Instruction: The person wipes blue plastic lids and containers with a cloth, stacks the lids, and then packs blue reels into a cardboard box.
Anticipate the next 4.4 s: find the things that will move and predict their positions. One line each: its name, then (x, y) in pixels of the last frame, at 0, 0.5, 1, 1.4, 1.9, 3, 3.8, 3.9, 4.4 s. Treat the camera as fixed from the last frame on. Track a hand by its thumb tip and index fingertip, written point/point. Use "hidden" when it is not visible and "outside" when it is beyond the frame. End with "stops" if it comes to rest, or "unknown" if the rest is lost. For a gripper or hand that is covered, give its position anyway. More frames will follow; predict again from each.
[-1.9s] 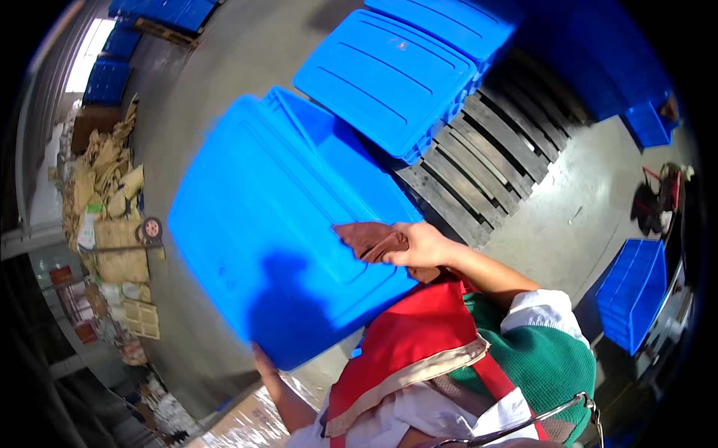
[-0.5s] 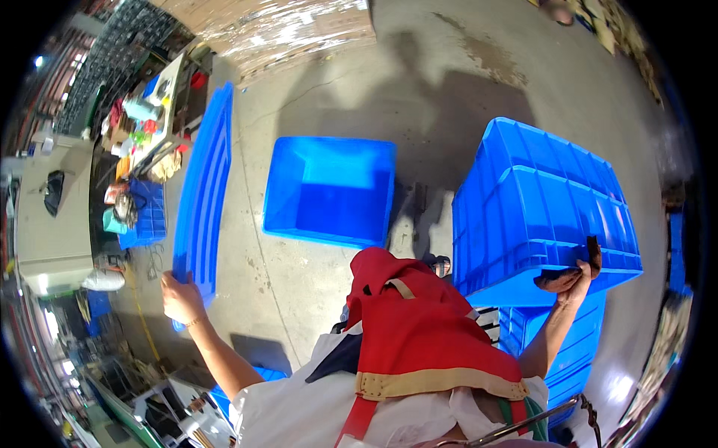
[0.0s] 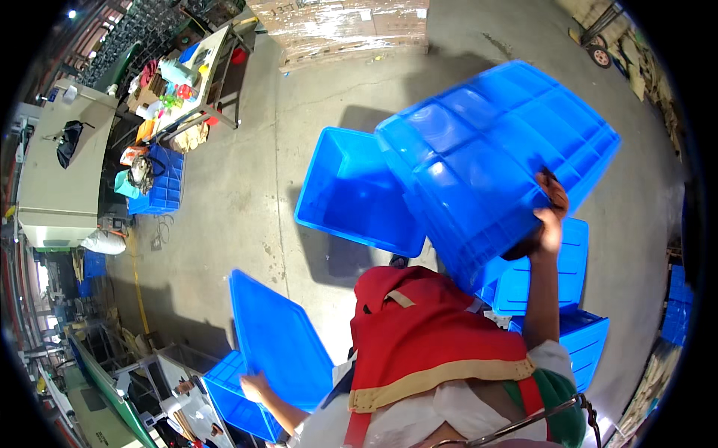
brown cloth: (527, 241) (335, 233) (330, 263) (453, 240) (509, 315) (511, 287) (565, 214) (561, 211) (572, 267)
blue plastic lid: (280, 342) (276, 335) (224, 284) (195, 122) (632, 75) (578, 335) stops
blue plastic container: (494, 168) (379, 158) (363, 161) (394, 179) (417, 213) stops
blue plastic lid: (550, 269) (550, 269) (550, 269) (550, 269) (550, 269) (550, 262) (534, 258) stops
left hand: (261, 370)/(251, 376) (276, 364)/(263, 368) (246, 296)/(230, 295) (235, 223)/(215, 220) (485, 21)/outside (556, 224)/(557, 217) (545, 192)/(539, 194) (554, 189)/(548, 192) (577, 216)/(575, 213)
right hand: (539, 212)/(549, 183) (329, 230)/(323, 218) (324, 242)/(327, 236) (448, 230)/(453, 226) (518, 303)/(516, 306) (515, 283)/(510, 292) (564, 205)/(567, 207) (561, 203)/(566, 205) (574, 283)/(575, 288)

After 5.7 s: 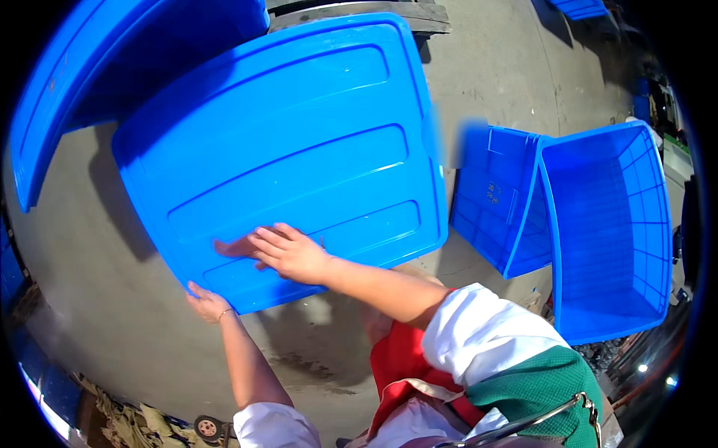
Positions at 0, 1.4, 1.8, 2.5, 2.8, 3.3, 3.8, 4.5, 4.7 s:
brown cloth: (241, 248) (457, 252) (366, 3) (160, 190) (159, 186) (402, 55) (167, 205) (425, 181) (375, 94)
blue plastic lid: (286, 162) (212, 192) hidden hidden hidden hidden hidden hidden hidden
blue plastic lid: hidden hidden (283, 180) (283, 180) (280, 162) (266, 167) (286, 156) (296, 159) (309, 161)
left hand: (189, 285)/(190, 290) (174, 421)/(167, 422) unknown
right hand: (279, 264)/(268, 247) (469, 229)/(463, 211) outside (160, 220)/(159, 192) (155, 214)/(151, 191) (379, 57)/(393, 45) (156, 229)/(158, 209) (421, 189)/(428, 171) (349, 93)/(363, 77)

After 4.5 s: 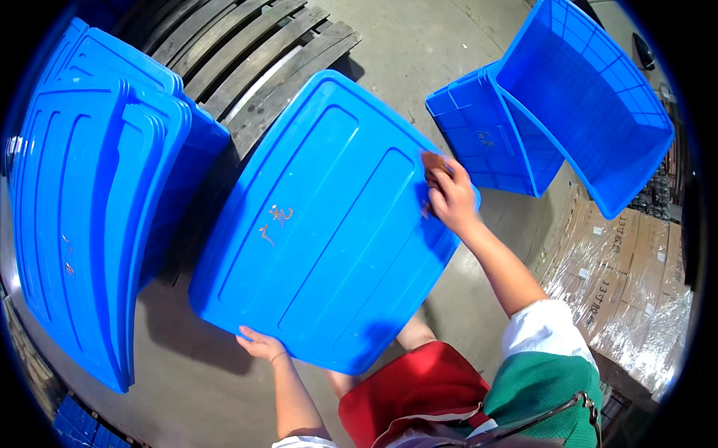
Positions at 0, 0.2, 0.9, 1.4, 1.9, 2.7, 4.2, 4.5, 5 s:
brown cloth: (435, 179) (356, 139) (423, 229) (372, 187) (324, 162) (452, 226) (372, 327) (301, 282) (306, 216)
blue plastic lid: (331, 224) (341, 219) (332, 222) (325, 224) (325, 226) (334, 226) (89, 193) (89, 193) hidden
blue plastic container: hidden hidden hidden hidden hidden hidden (322, 226) (322, 226) (308, 209)
left hand: (241, 328)/(242, 325) (241, 327)/(239, 327) (241, 328)/(240, 328) (243, 328)/(241, 330) (244, 326)/(243, 329) (239, 324)/(242, 327) (50, 362)/(49, 363) (230, 343)/(210, 334) (189, 279)/(189, 284)
right hand: (437, 187)/(433, 170) (336, 150)/(338, 131) (413, 255)/(420, 238) (357, 218)/(371, 195) (311, 155)/(330, 128) (446, 233)/(459, 217) (385, 330)/(377, 317) (313, 288)/(308, 274) (315, 211)/(317, 192)

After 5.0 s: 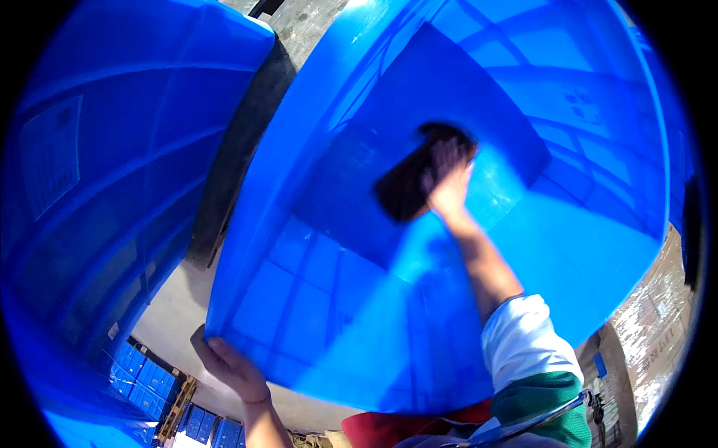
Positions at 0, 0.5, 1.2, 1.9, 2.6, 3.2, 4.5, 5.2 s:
brown cloth: (415, 179) (326, 217) (359, 181) (340, 236) (367, 169) (522, 167) (419, 400) (572, 308)
blue plastic container: (438, 196) (408, 212) (406, 223) (414, 220) (447, 200) (446, 215) (429, 276) (447, 275)
left hand: (209, 340)/(216, 327) (207, 345)/(213, 332) (208, 342)/(212, 330) (212, 336)/(215, 325) (199, 340)/(198, 326) (197, 337)/(198, 324) (220, 306)/(206, 299) (229, 292)/(196, 281)
right hand: (428, 172)/(436, 144) (321, 216)/(307, 203) (355, 192)/(352, 169) (336, 247)/(329, 234) (377, 189)/(362, 165) (523, 172)/(536, 160) (437, 400)/(419, 398) (579, 317)/(586, 295)

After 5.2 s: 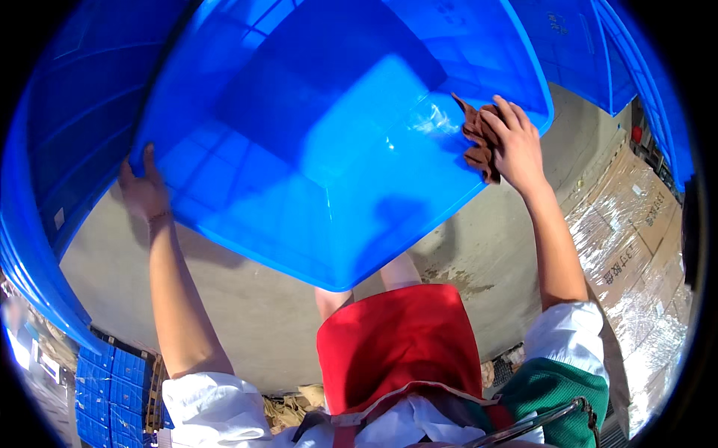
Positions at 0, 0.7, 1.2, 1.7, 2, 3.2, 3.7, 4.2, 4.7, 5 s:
brown cloth: (479, 140) (469, 96) (379, 163) outside (413, 23) (354, 121) (356, 169) (270, 190) (400, 161) (391, 166)
blue plastic container: (342, 123) (315, 127) (332, 107) (321, 85) (302, 79) (346, 118) (350, 129) (345, 134) (341, 143) (328, 146)
left hand: (153, 143)/(130, 152) (148, 150)/(132, 156) (149, 153)/(136, 160) (150, 162)/(136, 165) (147, 167)/(138, 166) (191, 198)/(183, 208) (212, 205)/(202, 208) (214, 207)/(205, 209) (214, 209)/(202, 208) (208, 214)/(197, 212)
right hand: (491, 150)/(489, 124) (450, 110)/(455, 99) (383, 169)/(377, 154) outside (440, 46)/(430, 34) (338, 137)/(335, 121) (339, 187)/(343, 185) (285, 223)/(280, 211) (392, 180)/(390, 171) (392, 187)/(385, 175)

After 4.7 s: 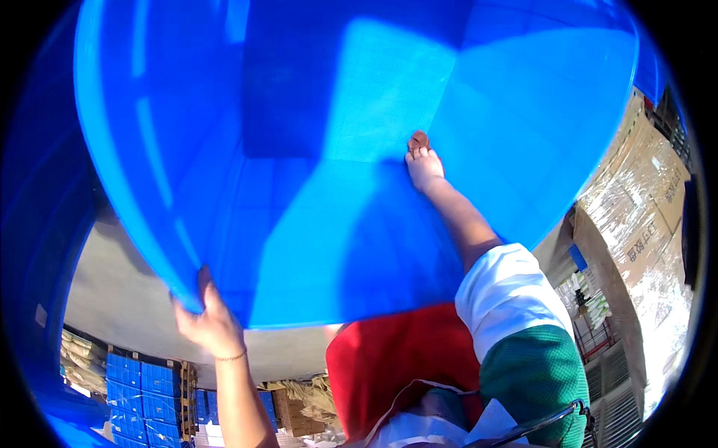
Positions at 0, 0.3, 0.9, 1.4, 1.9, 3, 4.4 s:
brown cloth: (418, 143) (408, 150) (499, 313) (443, 188) (412, 135) (467, 241) (541, 320)
blue plastic container: (353, 146) (342, 151) (389, 119) (382, 124) (365, 144) (382, 102) (496, 27)
left hand: (201, 272)/(186, 271) (195, 279)/(182, 276) (216, 255)/(201, 260) (215, 254)/(199, 259) (203, 271)/(188, 273) (212, 250)/(193, 251) (225, 398)/(239, 384)
right hand: (411, 167)/(408, 156) (413, 175)/(402, 161) (504, 320)/(497, 309) (458, 184)/(440, 175) (415, 161)/(411, 158) (486, 287)/(485, 276) (558, 307)/(561, 300)

